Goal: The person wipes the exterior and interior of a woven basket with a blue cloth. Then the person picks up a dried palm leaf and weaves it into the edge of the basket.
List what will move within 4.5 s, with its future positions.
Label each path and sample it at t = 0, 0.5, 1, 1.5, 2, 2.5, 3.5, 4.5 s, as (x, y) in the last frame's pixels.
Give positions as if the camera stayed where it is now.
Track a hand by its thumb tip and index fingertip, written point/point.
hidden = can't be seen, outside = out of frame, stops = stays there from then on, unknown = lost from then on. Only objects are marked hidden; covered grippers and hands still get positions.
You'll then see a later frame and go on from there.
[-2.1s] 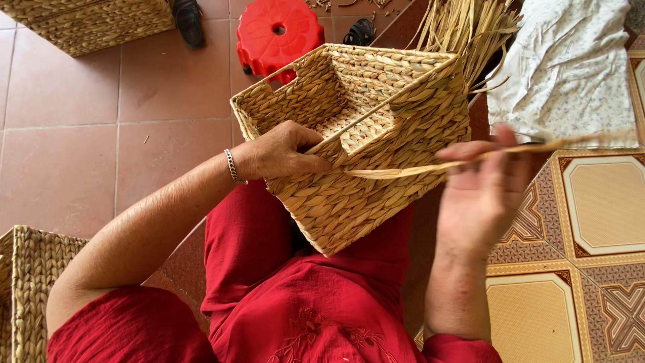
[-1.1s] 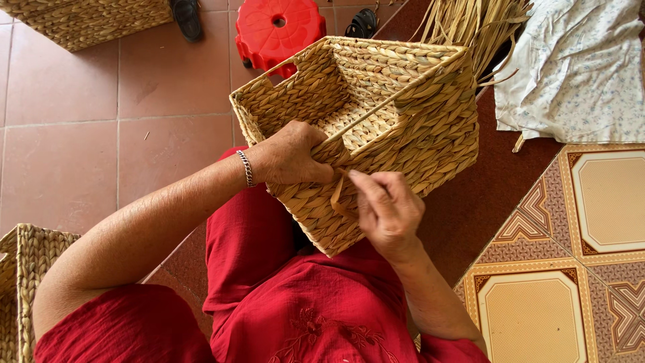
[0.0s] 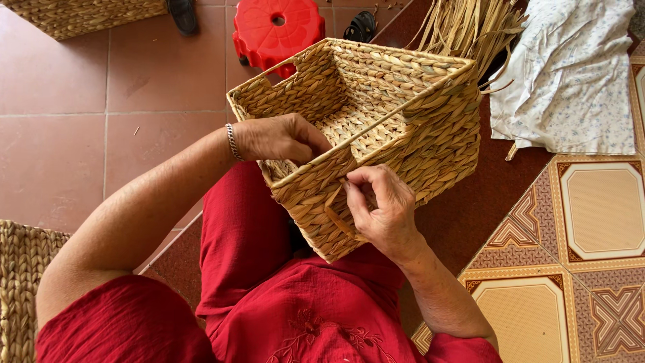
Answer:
dried palm leaf strip: (334, 214) (337, 214) (293, 150) (301, 162) (271, 159) (258, 100) (300, 158) (312, 161)
left hand: (316, 160)/(338, 161) (305, 154)/(300, 156) (257, 126)/(255, 106) (305, 164)/(302, 160) (262, 159)/(260, 149) (229, 76)/(229, 55) (312, 178)/(324, 175) (318, 183)/(336, 180)
right hand: (348, 182)/(354, 177) (338, 219)/(347, 185) (334, 203)/(342, 190) (329, 199)/(356, 174) (352, 178)/(362, 154) (338, 205)/(329, 196) (335, 206)/(327, 192) (331, 194)/(340, 186)

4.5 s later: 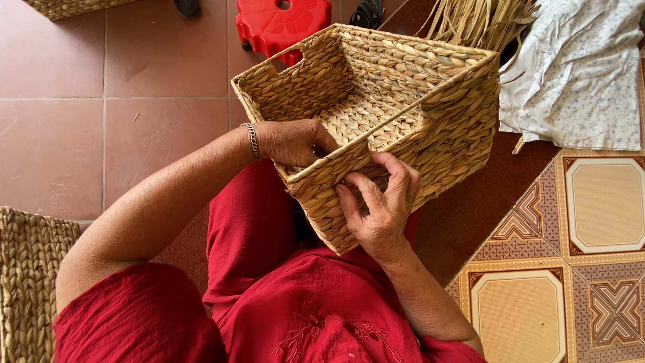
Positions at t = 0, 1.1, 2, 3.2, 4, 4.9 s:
dried palm leaf strip: (319, 151) (404, 267) (351, 272) (330, 232) (326, 232) (310, 160)
left hand: (325, 174)/(343, 171) (326, 192)/(332, 171) (320, 198)/(310, 178) (311, 189)/(317, 178) (314, 180)/(323, 179) (289, 124)/(284, 127)
right hand: (339, 185)/(349, 177) (534, 361)/outside (355, 334)/(346, 317) (346, 217)/(338, 194) (341, 212)/(332, 184) (332, 223)/(346, 200)

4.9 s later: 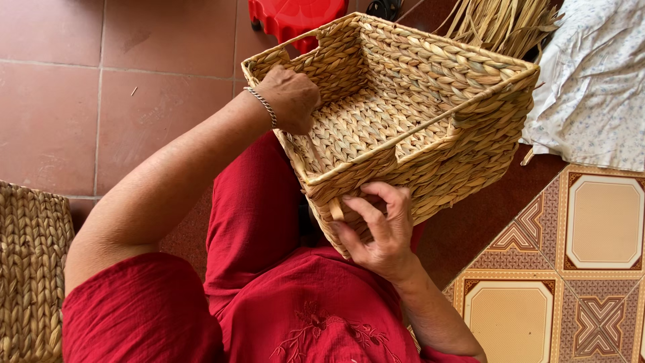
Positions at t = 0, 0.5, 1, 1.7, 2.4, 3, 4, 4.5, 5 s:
dried palm leaf strip: (314, 153) (300, 156) (283, 103) (300, 144) (292, 107) (310, 141) (319, 149) (330, 162) (341, 176)
left hand: (296, 114)/(291, 117) (303, 127)/(323, 133) (308, 175)/(311, 175) (301, 151)/(303, 153) (320, 23)/(339, 17) (322, 163)/(333, 168) (327, 174)/(342, 177) (335, 178)/(346, 176) (335, 178)/(347, 177)
right hand: (336, 223)/(352, 201) (366, 200)/(383, 184) (365, 184)/(387, 165) (358, 186)/(366, 176) (350, 199)/(343, 185) (355, 198)/(347, 184) (355, 201)/(348, 188) (359, 198)/(353, 188) (355, 197)/(358, 187)

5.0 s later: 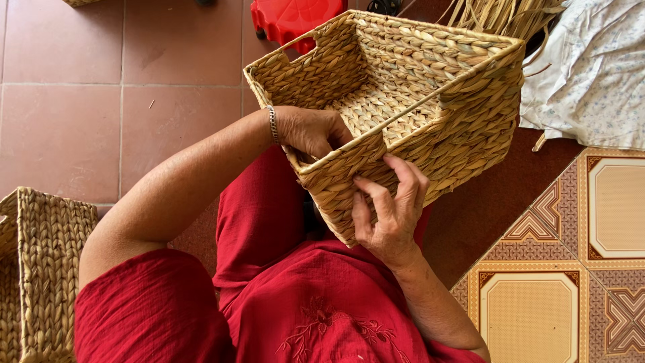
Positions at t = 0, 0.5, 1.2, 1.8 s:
dried palm leaf strip: (344, 170) (356, 184) (449, 220) (392, 215)
left hand: (339, 173)/(351, 171) (344, 146)/(361, 133) (337, 188)/(323, 163) (352, 166)/(348, 140)
right hand: (358, 189)/(360, 179) (364, 189)/(370, 193) (537, 268)/(539, 264) (432, 182)/(441, 173)

